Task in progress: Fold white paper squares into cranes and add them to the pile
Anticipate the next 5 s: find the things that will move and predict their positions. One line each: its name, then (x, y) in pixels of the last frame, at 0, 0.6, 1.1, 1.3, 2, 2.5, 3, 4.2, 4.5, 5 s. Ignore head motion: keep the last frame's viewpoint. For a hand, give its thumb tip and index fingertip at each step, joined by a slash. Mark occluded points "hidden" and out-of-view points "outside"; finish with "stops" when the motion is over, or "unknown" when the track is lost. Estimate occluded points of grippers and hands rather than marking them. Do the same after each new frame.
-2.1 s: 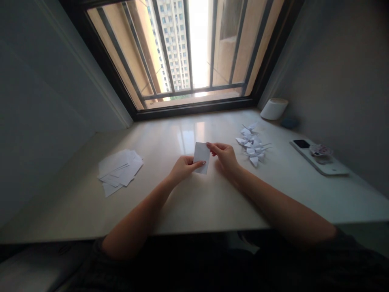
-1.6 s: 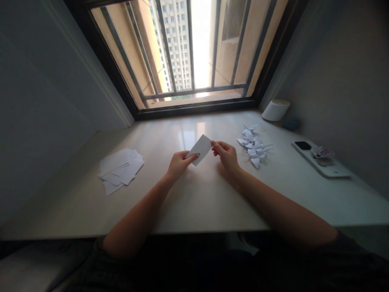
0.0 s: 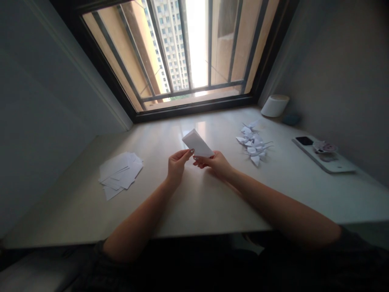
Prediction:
white paper square: (198, 144) (195, 147) (195, 145) (196, 149) (199, 148) (195, 151) (197, 147) (205, 150) (200, 152) (198, 156)
left hand: (192, 150)/(192, 151) (173, 141)/(175, 140) (191, 149)/(192, 154) (192, 150)/(192, 155) (192, 151)/(189, 148) (193, 151)/(195, 151) (188, 150)/(189, 154) (193, 152)/(195, 148) (198, 157)/(195, 151) (196, 154)/(195, 147)
right hand: (196, 158)/(195, 161) (195, 160)/(195, 162) (198, 154)/(195, 156) (204, 147)/(200, 150) (203, 150)/(204, 151) (200, 153)/(202, 157) (211, 142)/(212, 146) (201, 153)/(201, 146) (203, 149)/(203, 148) (202, 150)/(202, 143)

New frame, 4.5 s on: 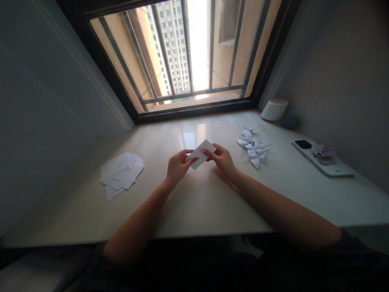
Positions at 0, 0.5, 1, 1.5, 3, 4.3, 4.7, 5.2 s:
white paper square: (201, 153) (199, 157) (199, 157) (199, 157) (199, 153) (203, 145) (200, 146) (198, 147)
left hand: (199, 158)/(196, 153) (197, 156)/(196, 149) (196, 155)/(194, 148) (196, 155)/(194, 148) (194, 153)/(191, 147) (200, 156)/(198, 153) (200, 156)/(200, 157) (199, 155)/(199, 158)
right hand: (204, 150)/(204, 149) (203, 151)/(204, 145) (205, 151)/(205, 143) (205, 151)/(204, 144) (198, 158)/(202, 162) (204, 151)/(205, 156) (203, 152)/(205, 159) (210, 144)/(210, 150)

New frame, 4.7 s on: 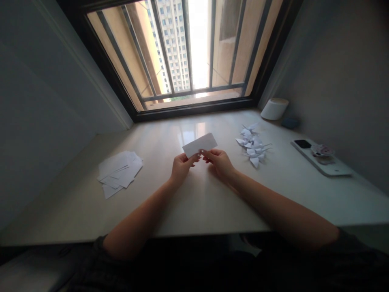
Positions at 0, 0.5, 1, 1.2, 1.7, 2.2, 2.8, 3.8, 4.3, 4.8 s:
white paper square: (199, 145) (198, 146) (194, 144) (196, 145) (197, 146) (198, 146) (193, 154) (194, 148) (195, 150) (197, 151)
left hand: (199, 155)/(199, 156) (198, 154)/(198, 157) (193, 151)/(193, 153) (194, 152)/(193, 153) (194, 151)/(194, 156) (194, 152)/(194, 155) (165, 138)/(166, 139) (189, 148)/(190, 155) (189, 148)/(190, 156) (192, 150)/(193, 150)
right hand: (202, 151)/(204, 158) (209, 143)/(209, 149) (209, 143)/(208, 153) (205, 146)/(205, 154) (198, 157)/(199, 160) (196, 158)/(198, 161) (194, 165)/(196, 169) (205, 148)/(203, 152) (204, 149)/(201, 152) (201, 152)/(203, 155)

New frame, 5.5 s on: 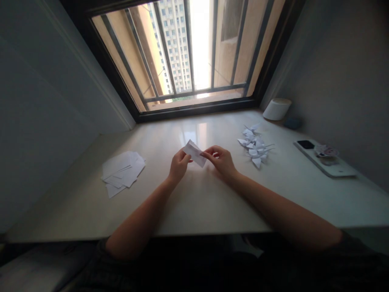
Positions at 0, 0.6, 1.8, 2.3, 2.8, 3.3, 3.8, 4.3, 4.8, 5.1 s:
white paper square: (195, 152) (201, 153) (202, 152) (202, 151) (200, 151) (198, 147) (197, 148) (201, 151) (203, 156) (203, 156)
left hand: (192, 154)/(196, 150) (191, 153)/(194, 148) (190, 148)/(191, 153) (192, 149)/(192, 151) (193, 150)/(192, 150) (193, 151)/(192, 149) (194, 152)/(183, 139) (195, 152)/(192, 143) (196, 153)/(195, 148) (195, 152)/(196, 147)
right hand: (202, 154)/(204, 155) (212, 145)/(210, 142) (212, 144)/(211, 139) (211, 145)/(211, 140) (215, 140)/(210, 142) (207, 149)/(209, 141) (205, 151)/(205, 143) (204, 153)/(204, 145) (201, 156)/(203, 146) (202, 156)/(203, 146)

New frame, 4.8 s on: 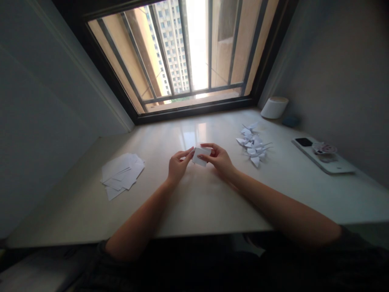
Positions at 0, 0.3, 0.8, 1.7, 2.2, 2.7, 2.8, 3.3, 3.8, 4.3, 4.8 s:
right hand: (200, 157)/(201, 146) (200, 156)/(202, 146) (200, 154)/(200, 146) (198, 160)/(194, 149) (198, 160)/(195, 152) (196, 163)/(195, 150) (197, 162)/(197, 147) (202, 152)/(200, 148) (202, 152)/(201, 147) (203, 153)/(199, 146) (200, 154)/(201, 150)

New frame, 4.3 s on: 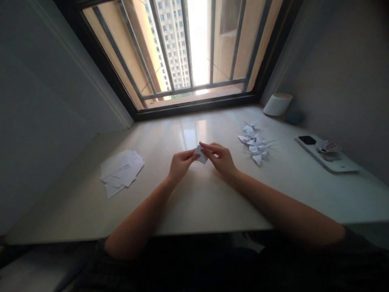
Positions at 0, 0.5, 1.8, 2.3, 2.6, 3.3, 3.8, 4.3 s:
white paper square: (202, 154) (201, 152) (200, 150) (198, 149) (200, 152) (203, 151) (194, 145) (196, 146)
left hand: (201, 156)/(201, 149) (199, 153)/(199, 150) (199, 151)/(197, 147) (195, 150)/(194, 146) (199, 154)/(199, 152) (201, 157)/(200, 158) (197, 151)/(198, 154) (198, 152)/(198, 155)
right hand: (203, 150)/(199, 143) (201, 151)/(201, 147) (206, 146)/(205, 152) (204, 147)/(202, 153) (201, 150)/(206, 157) (204, 149)/(204, 152) stops

